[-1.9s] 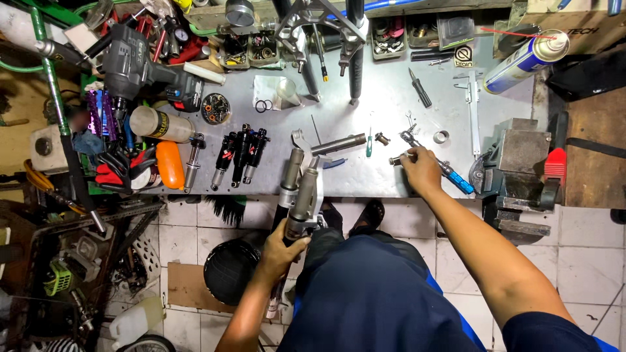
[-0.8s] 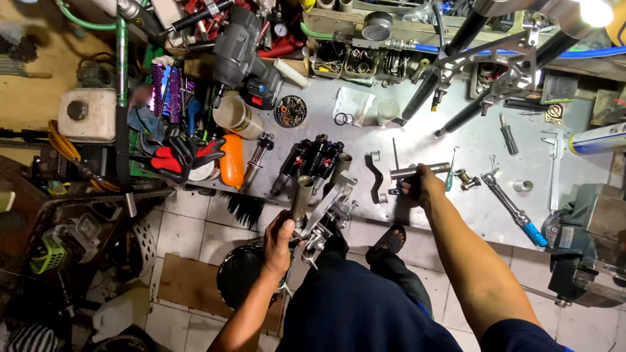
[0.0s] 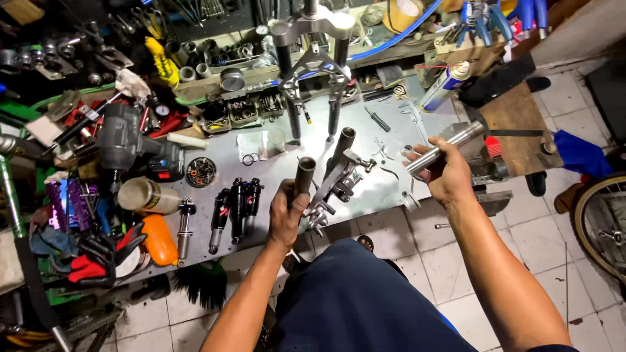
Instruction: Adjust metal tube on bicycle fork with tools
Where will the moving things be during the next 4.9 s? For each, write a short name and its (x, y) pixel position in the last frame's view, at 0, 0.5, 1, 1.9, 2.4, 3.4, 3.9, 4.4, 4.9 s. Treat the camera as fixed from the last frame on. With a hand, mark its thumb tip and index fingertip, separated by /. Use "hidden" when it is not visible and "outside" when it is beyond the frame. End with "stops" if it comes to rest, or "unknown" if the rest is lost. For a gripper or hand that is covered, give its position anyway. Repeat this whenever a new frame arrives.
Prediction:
bicycle fork legs with silver linkage: (325, 186) (365, 192) (360, 187) (347, 188) (338, 192) (353, 199) (370, 197) stops
metal steerer tube with silver crown: (438, 152) (494, 135) (509, 107) (399, 121) (366, 131) (349, 167) (367, 162) (368, 166) (372, 161)
left hand: (305, 195)/(303, 191) (348, 189)/(341, 187) (328, 182)/(335, 183) (345, 177)/(328, 168) (317, 177)/(320, 174) (308, 173)/(323, 167) (323, 163)/(339, 163) (317, 171)/(336, 176) (322, 165)/(337, 163)
right hand: (440, 141)/(432, 141) (497, 119)/(492, 121) (534, 78)/(510, 79) (402, 109)/(394, 98) (363, 128)/(360, 110) (401, 153)/(361, 161) (408, 159)/(377, 157) (405, 157)/(369, 151) (405, 154)/(378, 153)

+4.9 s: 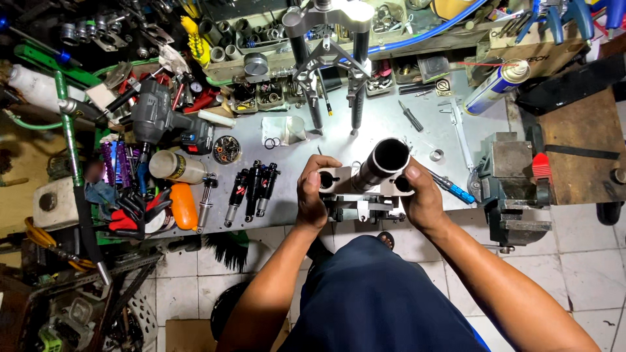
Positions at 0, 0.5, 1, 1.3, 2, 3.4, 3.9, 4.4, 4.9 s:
bicycle fork legs with silver linkage: (362, 208) (364, 204) (366, 201) (366, 202) (366, 200) (377, 204) (371, 202) (402, 204) (411, 208)
metal steerer tube with silver crown: (374, 171) (376, 162) (374, 156) (375, 161) (368, 154) (353, 174) (334, 176) (400, 168) (430, 171)
left hand: (316, 170)/(338, 167) (321, 169)/(340, 167) (321, 169)/(339, 164) (319, 170)/(338, 164) (317, 173)/(334, 166) (309, 180)/(318, 166) (305, 183)/(315, 174) (350, 184)/(369, 187) (367, 184)/(375, 197)
right hand: (411, 168)/(384, 163) (417, 160)/(390, 160) (418, 157)/(396, 157) (413, 160)/(392, 159) (411, 156)/(387, 159) (433, 170)/(416, 173) (522, 156)/(518, 150) (425, 152)/(415, 163) (414, 144)/(442, 172)

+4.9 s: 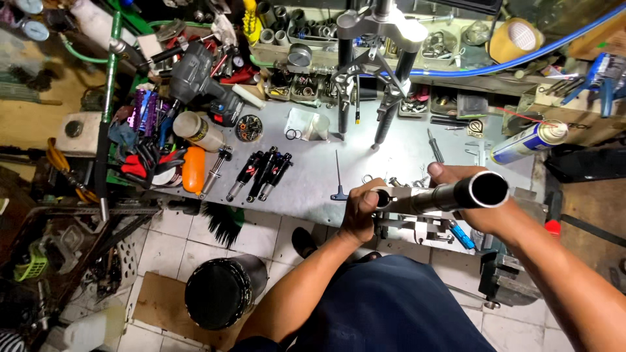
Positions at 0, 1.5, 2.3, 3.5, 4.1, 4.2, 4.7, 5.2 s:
bicycle fork legs with silver linkage: (411, 228) (421, 244) (407, 229) (394, 220) (389, 205) (385, 201) (377, 213) (371, 222)
metal steerer tube with silver crown: (440, 198) (568, 191) (466, 163) (413, 182) (398, 151) (397, 138) (362, 139) (338, 149)
left hand: (374, 191)/(378, 208) (437, 223)/(423, 210) (398, 213)/(380, 207) (373, 183)/(395, 181) (365, 161)/(382, 166) (361, 152)/(378, 162) (379, 179)/(375, 148) (388, 178)/(378, 176)
right hand: (432, 166)/(452, 202) (363, 209)/(367, 162) outside/(594, 102) (436, 133)/(428, 138) (437, 187)/(431, 181) (413, 196)/(413, 178) (386, 206)/(394, 191) (379, 212)/(386, 198)

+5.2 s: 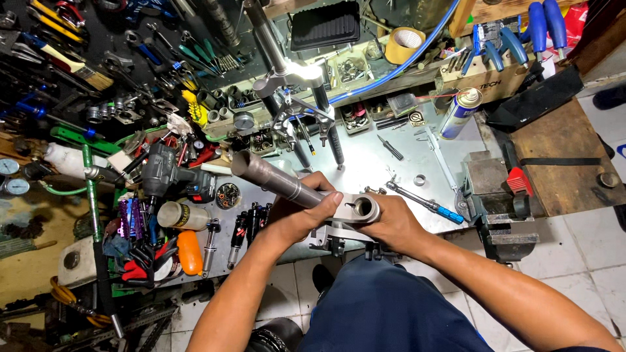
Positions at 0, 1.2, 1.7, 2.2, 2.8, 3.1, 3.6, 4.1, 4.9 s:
bicycle fork legs with silver linkage: (344, 238) (346, 218) (357, 212) (353, 221) (353, 240) (358, 233) (358, 231) stops
metal steerer tube with silver crown: (291, 188) (299, 167) (348, 154) (351, 174) (365, 215) (364, 209) (373, 200) (361, 193) (354, 189)
left hand: (337, 195)/(332, 197) (342, 185)/(335, 175) (310, 184)/(332, 179) (314, 198)/(334, 194) (324, 216)/(346, 206) (321, 213)/(344, 203) (301, 167)/(312, 152) (343, 169)/(344, 184) (337, 171)/(337, 185)
right hand: (350, 226)/(353, 212) (367, 216)/(370, 207) (370, 219)/(373, 211) (398, 160)/(380, 164) (364, 145)/(357, 150) (357, 150)/(354, 157) (354, 157)/(363, 170) (364, 139)/(358, 140) (358, 141)/(358, 143)

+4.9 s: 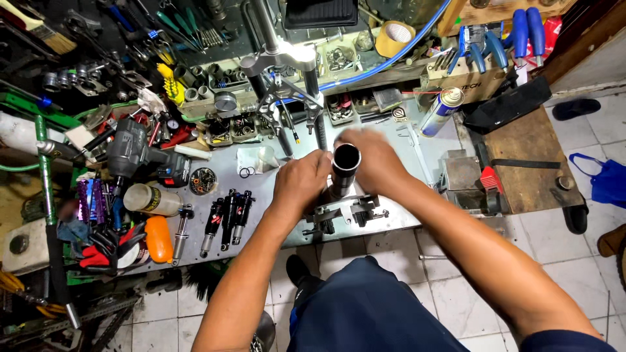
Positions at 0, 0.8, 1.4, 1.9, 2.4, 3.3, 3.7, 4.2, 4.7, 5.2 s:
bicycle fork legs with silver linkage: (342, 212) (327, 214) (304, 233) (312, 232) (304, 222) (330, 225) (335, 222) (324, 209) (325, 207) (330, 212)
metal steerer tube with silver crown: (343, 173) (304, 164) (246, 194) (236, 168) (196, 141) (299, 188) (310, 192) (319, 163) (323, 167) (334, 172)
left hand: (328, 154)/(325, 169) (301, 149)/(307, 151) (296, 190)/(291, 191) (289, 176)/(283, 182) (216, 143)/(242, 148) (335, 197)/(322, 191) (333, 207)/(315, 188) (286, 180)/(297, 189) (292, 179)/(304, 186) (292, 191)/(306, 197)
right hand: (353, 122)/(352, 125) (342, 205)/(342, 188) (302, 223)/(317, 218) (321, 219)/(316, 190) (335, 245)/(350, 236) (340, 215)/(341, 209) (339, 210)/(342, 208) (365, 189)/(361, 183) (374, 74)/(363, 68) (356, 170)/(339, 173)

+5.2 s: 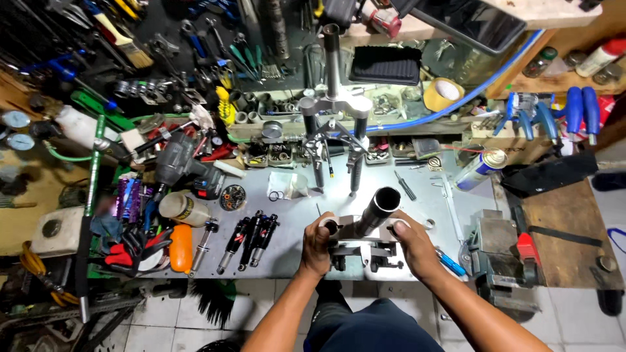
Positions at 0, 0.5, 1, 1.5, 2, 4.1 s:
bicycle fork legs with silver linkage: (362, 254) (358, 259) (360, 242) (362, 242) (366, 250) (282, 251)
metal steerer tube with silver crown: (372, 215) (348, 227) (363, 187) (370, 182) (397, 172) (310, 213)
left hand: (327, 226)/(338, 234) (313, 228)/(334, 235) (309, 208)/(332, 208) (346, 229)/(336, 215) (358, 236)/(343, 229) (275, 245)/(272, 241)
right hand: (395, 218)/(376, 217) (396, 220)/(369, 215) (415, 204)/(387, 200) (390, 227)/(389, 208) (395, 220)/(387, 208) outside

